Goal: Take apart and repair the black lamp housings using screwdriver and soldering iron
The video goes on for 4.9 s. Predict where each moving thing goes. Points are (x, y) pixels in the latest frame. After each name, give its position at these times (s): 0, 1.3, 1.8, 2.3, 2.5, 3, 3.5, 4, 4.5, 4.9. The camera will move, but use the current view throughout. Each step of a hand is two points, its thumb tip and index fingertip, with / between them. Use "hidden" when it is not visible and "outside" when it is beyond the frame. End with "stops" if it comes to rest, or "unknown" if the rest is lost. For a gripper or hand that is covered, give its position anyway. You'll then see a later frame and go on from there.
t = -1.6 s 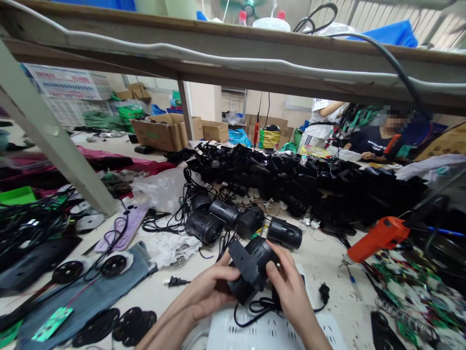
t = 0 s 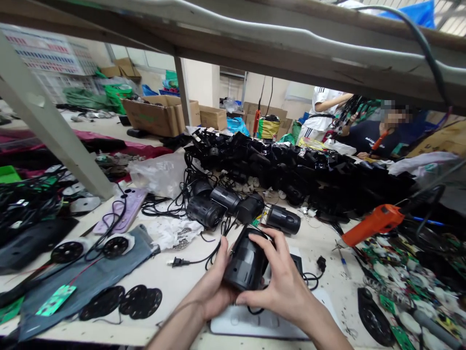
black lamp housing with lens and circuit board: (244, 264) (247, 270) (251, 269) (245, 265) (244, 267) (242, 271) (249, 270) (252, 274) stops
black curved lamp cover: (248, 259) (249, 264) (254, 262) (320, 225) (316, 234) (310, 233) (316, 233) stops
left hand: (228, 235)/(253, 242) (231, 239)/(256, 250) (233, 241)/(261, 255) (230, 240)/(257, 257) (232, 242)/(256, 259) (236, 246)/(258, 262) (244, 247)/(258, 254) (249, 259)/(252, 250) (241, 248)/(259, 256) (242, 248)/(261, 262)
right hand: (240, 298)/(249, 236) (257, 292)/(259, 229) (260, 291)/(265, 230) (307, 233)/(335, 210) (307, 238)/(329, 217) (304, 237)/(318, 217) (277, 265)/(273, 268) (272, 271)/(271, 282) (277, 276)/(268, 274) (277, 273)/(268, 266)

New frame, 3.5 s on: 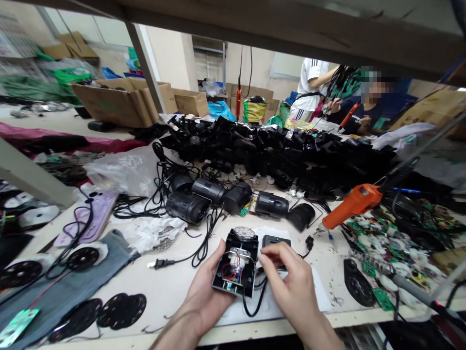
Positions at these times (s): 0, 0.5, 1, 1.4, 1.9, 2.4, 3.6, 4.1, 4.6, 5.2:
black lamp housing with lens and circuit board: (237, 262) (239, 267) (239, 264) (240, 267) (241, 266) (241, 266) (239, 269) (242, 271) (241, 266) (240, 268)
left hand: (230, 240)/(246, 244) (235, 252)/(239, 241) (226, 241)/(247, 247) (228, 241)/(248, 253) (231, 240)/(252, 253) (238, 245)/(245, 254) (237, 271)/(244, 242) (235, 293)/(244, 241) (233, 283)/(245, 239) (228, 291)/(240, 237)
right hand: (263, 256)/(260, 259) (258, 262)/(258, 273) (264, 266)/(255, 265) (265, 262)/(255, 257) (267, 260)/(256, 256) (264, 263)/(253, 259) (264, 279)/(251, 276) (257, 291)/(245, 292) (253, 281)/(242, 285) (252, 288)/(243, 291)

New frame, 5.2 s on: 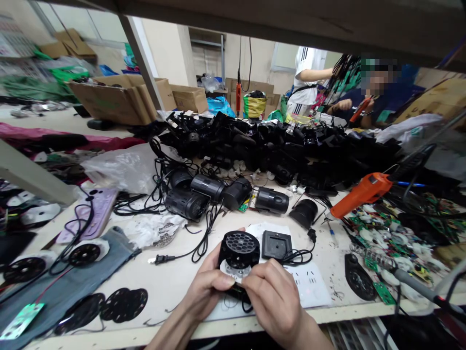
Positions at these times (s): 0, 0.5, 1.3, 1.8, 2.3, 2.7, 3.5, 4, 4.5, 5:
black lamp housing with lens and circuit board: (238, 262) (241, 266) (241, 265) (261, 284) (247, 268) (240, 281) (242, 276) (227, 269) (222, 257) (218, 257)
left hand: (226, 285)/(239, 233) (242, 264)/(247, 245) (243, 266)/(246, 243) (243, 274)/(244, 244) (250, 275)/(250, 239) (241, 277)/(245, 257) (243, 272)/(244, 264) (231, 261)/(228, 258) (225, 248)/(223, 244) (218, 246)/(221, 241)
right hand: (251, 283)/(241, 286) (254, 266)/(252, 273) (256, 268)/(252, 274) unknown

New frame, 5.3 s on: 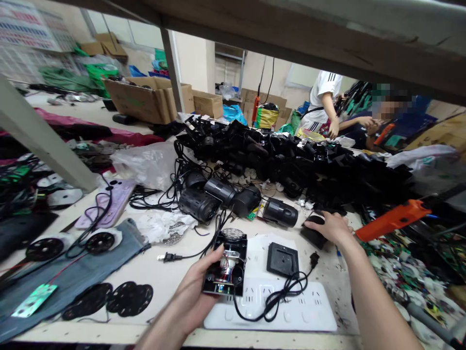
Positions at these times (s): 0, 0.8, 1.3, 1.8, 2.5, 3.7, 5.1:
black lamp housing with lens and circuit board: (226, 263) (248, 272) (253, 280) (253, 271) (243, 266) (250, 271) (250, 265)
black curved lamp cover: (315, 229) (313, 227) (313, 227) (313, 227) (313, 227) (254, 253) (253, 259)
left hand: (227, 248)/(231, 247) (253, 260)/(251, 244) (258, 262)/(254, 244) (258, 257)/(257, 250) (238, 241)/(247, 249) (234, 236)/(259, 248) (237, 230)/(264, 253)
right hand: (306, 219)/(319, 212) (268, 241)/(261, 245) (272, 245)/(266, 249) (273, 243)/(267, 246) (310, 235)/(318, 210) (255, 281)/(261, 218) (255, 281)/(259, 223)

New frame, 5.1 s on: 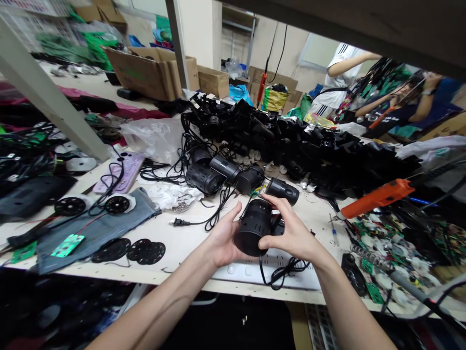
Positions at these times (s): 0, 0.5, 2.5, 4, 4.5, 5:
black lamp housing with lens and circuit board: (250, 231) (254, 229) (242, 210) hidden outside outside
black power plug with bundled cord: (310, 237) (310, 237) (310, 237) hidden (330, 258) (308, 261)
left hand: (240, 202)/(264, 224) (241, 201)/(267, 221) (237, 209)/(244, 205) unknown
right hand: (255, 243)/(261, 196) (257, 242)/(265, 196) (262, 231)/(266, 220) unknown

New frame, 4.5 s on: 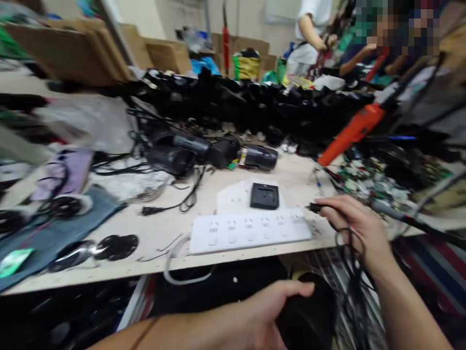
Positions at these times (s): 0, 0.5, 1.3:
black lamp housing with lens and circuit board: (306, 313) (313, 304) hidden
black power plug with bundled cord: (315, 207) (309, 217) (304, 221)
left hand: (308, 286)/(317, 303) (314, 279)/(324, 300) unknown
right hand: (325, 209)/(317, 207) (311, 212)/(297, 217) (308, 214)/(295, 221)

